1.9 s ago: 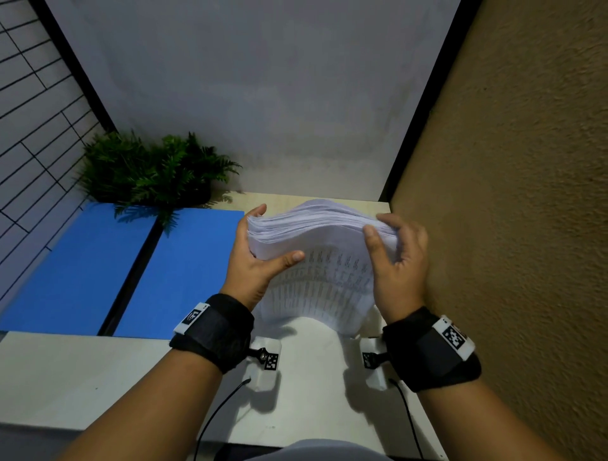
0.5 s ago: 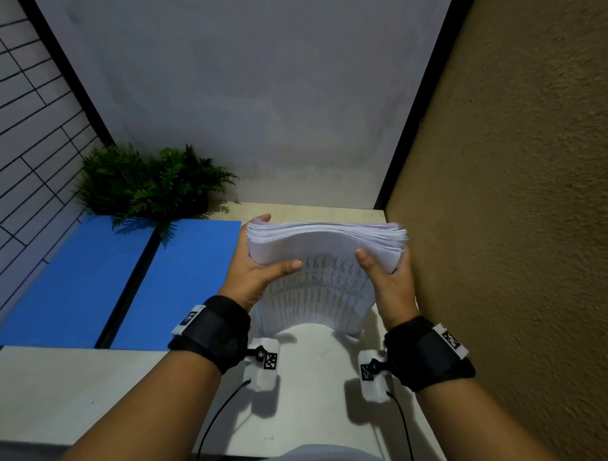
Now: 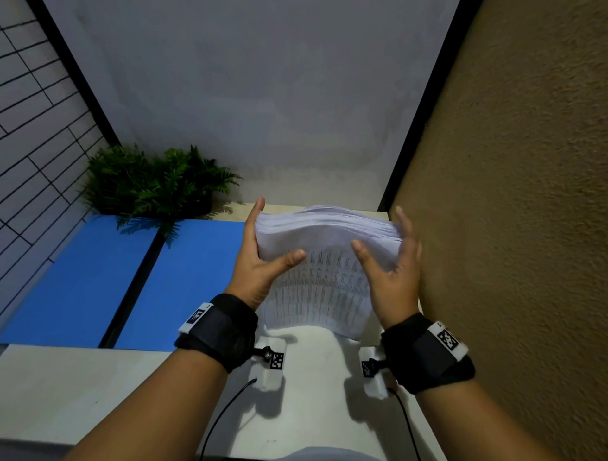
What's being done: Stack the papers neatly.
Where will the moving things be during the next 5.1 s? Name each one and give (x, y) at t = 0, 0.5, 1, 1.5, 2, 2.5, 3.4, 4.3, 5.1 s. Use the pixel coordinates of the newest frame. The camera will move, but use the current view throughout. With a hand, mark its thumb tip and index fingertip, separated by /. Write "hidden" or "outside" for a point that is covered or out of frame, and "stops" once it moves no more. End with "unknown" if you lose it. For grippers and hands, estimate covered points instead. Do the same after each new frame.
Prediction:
stack of printed white papers: (323, 269) (321, 269) (317, 263) (317, 260) (323, 272) (331, 274) (327, 265) (331, 279) (326, 281)
left hand: (306, 254)/(264, 198) (306, 257)/(273, 213) (308, 248)/(282, 209) (307, 251)/(292, 229) (302, 263)/(292, 238) (311, 275)/(294, 244) (303, 227)/(278, 205) (307, 265)/(297, 244) (305, 267)/(293, 246)
right hand: (355, 245)/(392, 209) (368, 231)/(371, 220) (363, 222)/(366, 225) (349, 228)/(376, 210) (351, 267)/(363, 245) (358, 268)/(391, 239) (359, 244)/(374, 222) (358, 286)/(365, 259) (344, 301)/(353, 275)

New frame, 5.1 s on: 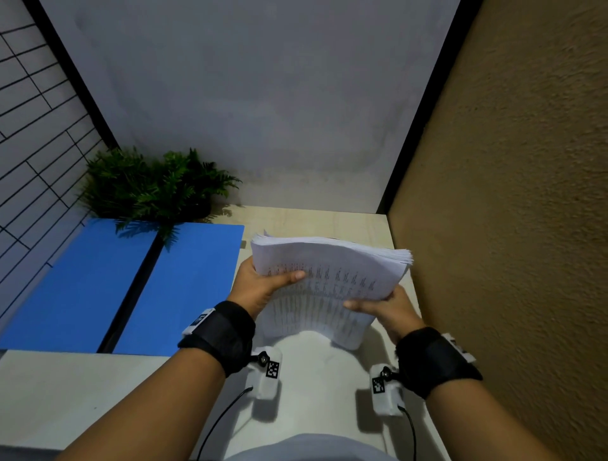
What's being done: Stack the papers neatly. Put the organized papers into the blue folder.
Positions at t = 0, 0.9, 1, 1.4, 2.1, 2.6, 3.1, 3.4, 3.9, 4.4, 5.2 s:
stack of printed white papers: (325, 286) (308, 281) (309, 281) (306, 299) (307, 300) (303, 301) (311, 294) (313, 300) (287, 292) (264, 302) (281, 279)
blue folder with black spine: (133, 288) (133, 288) (133, 288) (133, 288) (133, 288) (133, 288) (133, 288) (133, 288) (133, 288) (134, 284) (143, 318)
left hand: (304, 272)/(292, 252) (247, 273)/(247, 266) (250, 274)/(249, 264) (260, 301)/(249, 284) (259, 302)/(251, 283) (262, 304)/(257, 285) (265, 299)/(256, 279) (265, 307)/(260, 286) (241, 274)/(238, 265) (127, 330)/(113, 319) (148, 389)/(135, 391)
right hand: (343, 307)/(352, 280) (376, 278)/(388, 264) (366, 291)/(375, 270) (363, 307)/(371, 291) (377, 298)/(378, 285) (367, 310)/(380, 273) (368, 303)/(377, 283) (377, 304)/(387, 279) (326, 295)/(319, 284) (286, 318)/(291, 307) (299, 305)/(302, 292)

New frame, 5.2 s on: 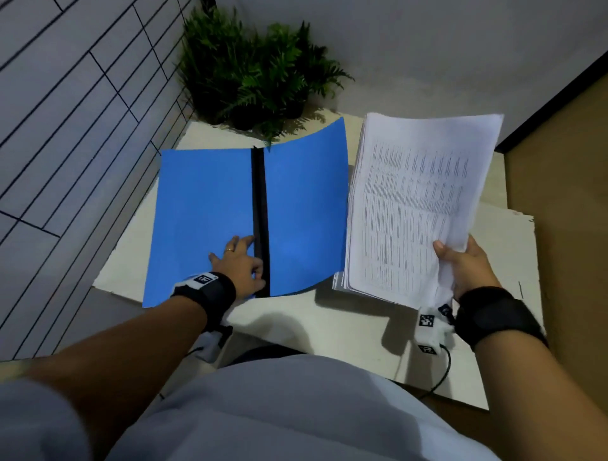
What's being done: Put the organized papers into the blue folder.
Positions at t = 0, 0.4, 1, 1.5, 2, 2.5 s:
stack of printed white papers: (415, 209) (456, 137) (323, 236) (320, 231) hidden hidden
blue folder with black spine: (257, 219) (253, 218) (275, 232) (263, 219) (325, 233) (284, 222)
left hand: (261, 285)/(253, 285) (252, 287)/(246, 288) (196, 254)/(168, 242) (197, 212)/(188, 198) (285, 253)/(271, 224) (253, 226)/(234, 205)
right hand: (435, 242)/(437, 229) (471, 188)/(485, 161) (354, 252)/(358, 240) (347, 247)/(366, 243) (376, 229)/(361, 246) (319, 247)/(326, 253)

